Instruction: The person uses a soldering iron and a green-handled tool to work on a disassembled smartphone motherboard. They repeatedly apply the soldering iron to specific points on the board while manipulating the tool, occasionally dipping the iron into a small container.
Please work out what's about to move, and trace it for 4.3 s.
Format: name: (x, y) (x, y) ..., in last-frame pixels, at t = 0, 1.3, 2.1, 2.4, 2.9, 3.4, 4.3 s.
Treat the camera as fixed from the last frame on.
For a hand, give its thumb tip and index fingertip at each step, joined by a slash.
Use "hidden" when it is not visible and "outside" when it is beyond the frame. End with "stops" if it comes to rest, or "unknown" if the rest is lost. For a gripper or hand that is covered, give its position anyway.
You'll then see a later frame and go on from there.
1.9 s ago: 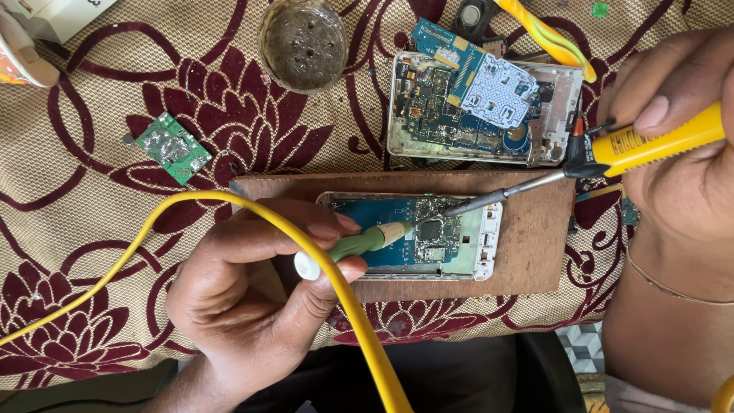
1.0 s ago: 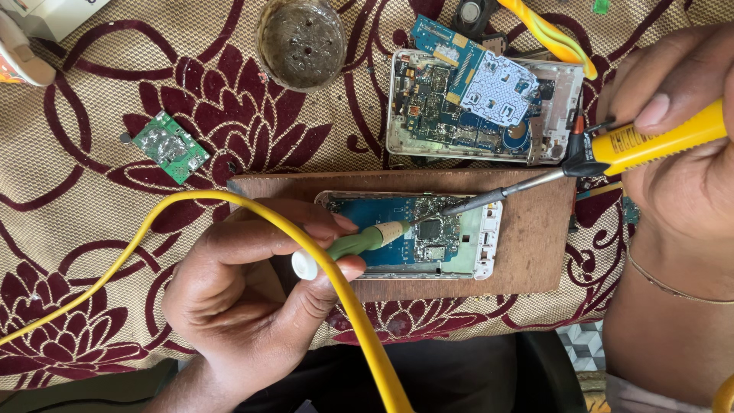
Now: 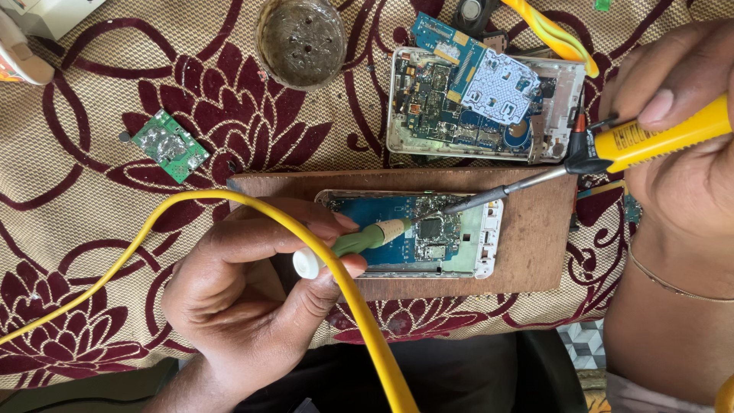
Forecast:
yellow soldering iron: (628, 143) (627, 143) (644, 139) (656, 146) (601, 123) (600, 130) (604, 145)
green-handled screwdriver: (361, 241) (362, 243) (364, 242) (356, 237) (347, 232) (342, 227) (344, 225)
left hand: (338, 267)/(310, 236) (347, 272)/(311, 244) (348, 270)/(309, 240) (340, 263)/(299, 240) (334, 258)/(288, 232) (328, 252)/(279, 223) (331, 250)/(285, 225)
right hand: outside/(656, 118) (719, 109)/(657, 119) (702, 88)/(672, 121) (714, 103)/(688, 116) (678, 49)/(626, 119) (678, 53)/(627, 122) (666, 95)/(632, 132)

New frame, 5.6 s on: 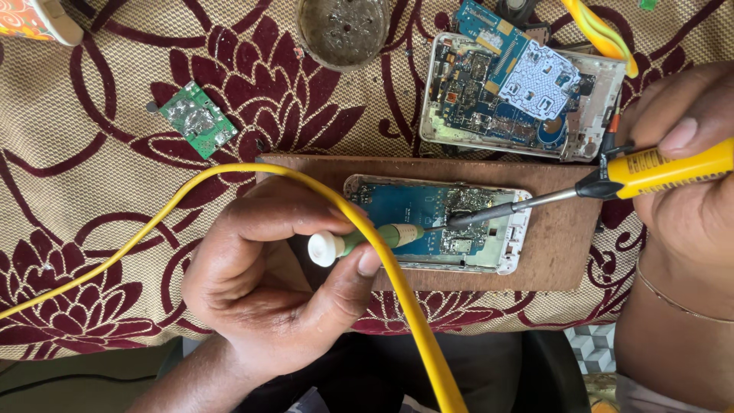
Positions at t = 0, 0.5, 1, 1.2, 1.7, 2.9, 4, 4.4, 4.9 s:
yellow soldering iron: (640, 171) (635, 172) (642, 171) (638, 170) (637, 169) (682, 209) (665, 203) (665, 203) (665, 196)
green-handled screwdriver: (376, 237) (371, 245) (371, 246) (370, 247) (369, 249) (360, 272) (369, 266) stops
left hand: (375, 252)/(328, 216) (369, 261)/(328, 228) (371, 256)/(328, 232) (373, 255)/(329, 243) (371, 257)/(326, 249) (358, 274)/(326, 253) (367, 268)/(331, 246) stops
right hand: (711, 122)/(673, 146) outside/(678, 160) outside/(696, 153) outside/(713, 133) outside/(700, 148) outside outside/(704, 172) outside/(709, 170) outside/(712, 164)

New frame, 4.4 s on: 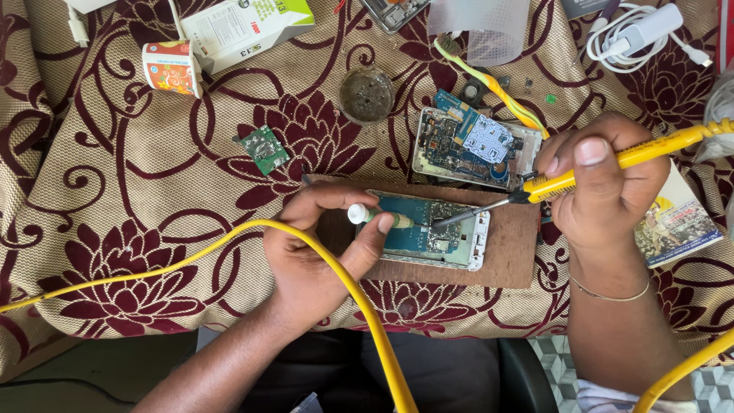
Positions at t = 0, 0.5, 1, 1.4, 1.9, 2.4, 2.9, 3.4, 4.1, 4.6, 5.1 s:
yellow soldering iron: (550, 186) (551, 184) (553, 183) (555, 185) (559, 186) (565, 179) (563, 177) (557, 175) stops
green-handled screwdriver: (387, 219) (387, 218) (386, 217) (384, 216) (384, 217) (374, 210) (381, 215) stops
left hand: (387, 223)/(367, 204) (387, 223)/(367, 202) (384, 221)/(366, 203) (382, 220)/(365, 201) (380, 221)/(362, 202) (369, 214)/(350, 200) (378, 219)/(357, 200) stops
right hand: (595, 145)/(571, 171) (596, 143)/(573, 169) (598, 142)/(578, 168) (600, 141)/(580, 167) (607, 141)/(592, 166) (617, 131)/(594, 158) (614, 131)/(593, 153) (606, 128)/(586, 148) (592, 129)/(573, 156) (596, 127)/(574, 155) (599, 127)/(580, 148)

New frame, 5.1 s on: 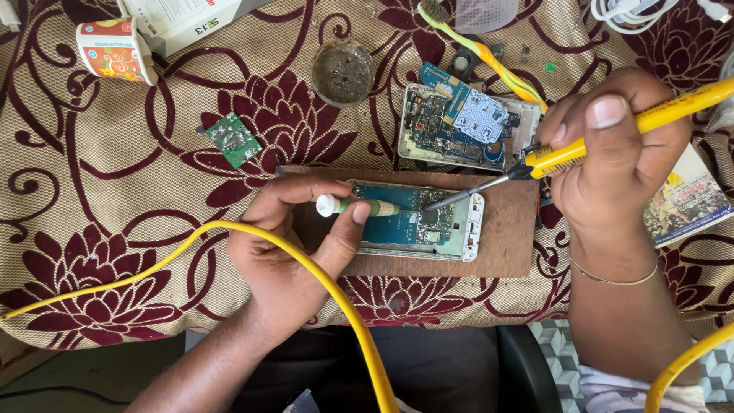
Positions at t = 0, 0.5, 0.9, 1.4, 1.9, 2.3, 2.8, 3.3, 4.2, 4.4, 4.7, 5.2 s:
yellow soldering iron: (554, 161) (551, 162) (550, 162) (551, 162) (551, 162) (553, 163) (552, 207) (547, 203) (557, 192) (565, 226) (538, 304) (566, 247)
green-handled screwdriver: (366, 208) (365, 210) (366, 210) (366, 210) (367, 209) (367, 208) (371, 225) (368, 217) (365, 210) (363, 212) (366, 217) (362, 222)
left hand: (359, 211)/(337, 197) (359, 213)/(337, 199) (360, 214)/(342, 198) (363, 213)/(345, 192) (364, 213)/(346, 195) (364, 213)/(347, 192) (378, 232)/(356, 203) (376, 227)/(324, 210) (365, 225)/(314, 218) (362, 227)/(314, 217) (368, 229)/(318, 224) (366, 233)/(324, 229)
right hand: (609, 103)/(586, 126) (604, 108)/(584, 131) (604, 108)/(584, 129) (605, 109)/(587, 128) (607, 108)/(590, 127) (607, 113)/(594, 129) (603, 195)/(581, 189) (596, 190)/(583, 184) (599, 175)/(576, 173) (603, 229)/(577, 215) (533, 303)/(541, 278) (605, 242)/(590, 242)

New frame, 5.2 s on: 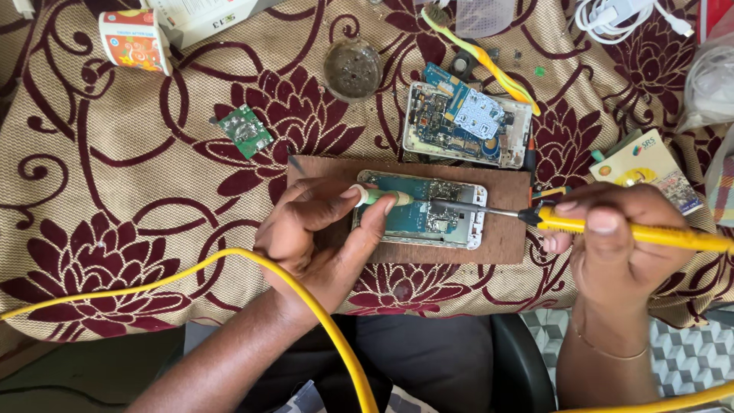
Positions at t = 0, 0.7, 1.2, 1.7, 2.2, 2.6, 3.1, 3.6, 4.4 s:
yellow soldering iron: (568, 220) (568, 203) (578, 196) (582, 117) (558, 119) (555, 114) (547, 109) (579, 34) outside
green-handled screwdriver: (383, 197) (387, 191) (390, 186) (389, 183) (390, 177) (391, 175) (393, 174) (387, 175) (380, 175)
left hand: (385, 209)/(348, 203) (383, 203)/(344, 195) (384, 201)/(344, 190) (382, 200)/(342, 185) (384, 193)/(341, 183) (383, 189)/(340, 182) (384, 187)/(342, 178) stops
right hand: (605, 213)/(588, 216) (614, 178)/(589, 198) (630, 172)/(595, 193) (632, 60)/(614, 97) (592, 64)/(578, 85) (586, 59)/(580, 95) (572, 51)/(563, 74) (625, 12)/(583, 51) outside

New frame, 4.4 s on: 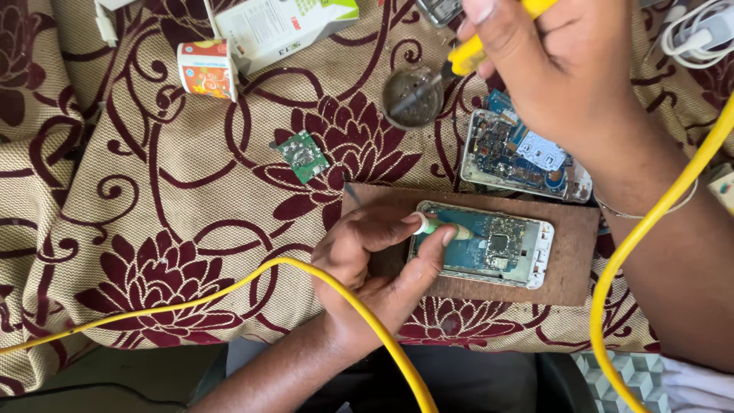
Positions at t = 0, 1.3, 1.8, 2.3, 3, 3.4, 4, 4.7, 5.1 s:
yellow soldering iron: (478, 47) (461, 77) (482, 71) (498, 112) (588, 36) (705, 199) (613, 137) (609, 141) (608, 142)
small round metal tin: (413, 96) (413, 96) (404, 131) (369, 130) stops
right hand: (489, 12)/(470, 24) (439, 47)/(453, 75) (469, 43)/(475, 66) (483, 104)/(492, 109) outside outside (668, 65)/(615, 131) (659, 74)/(614, 133) (655, 77)/(612, 133)

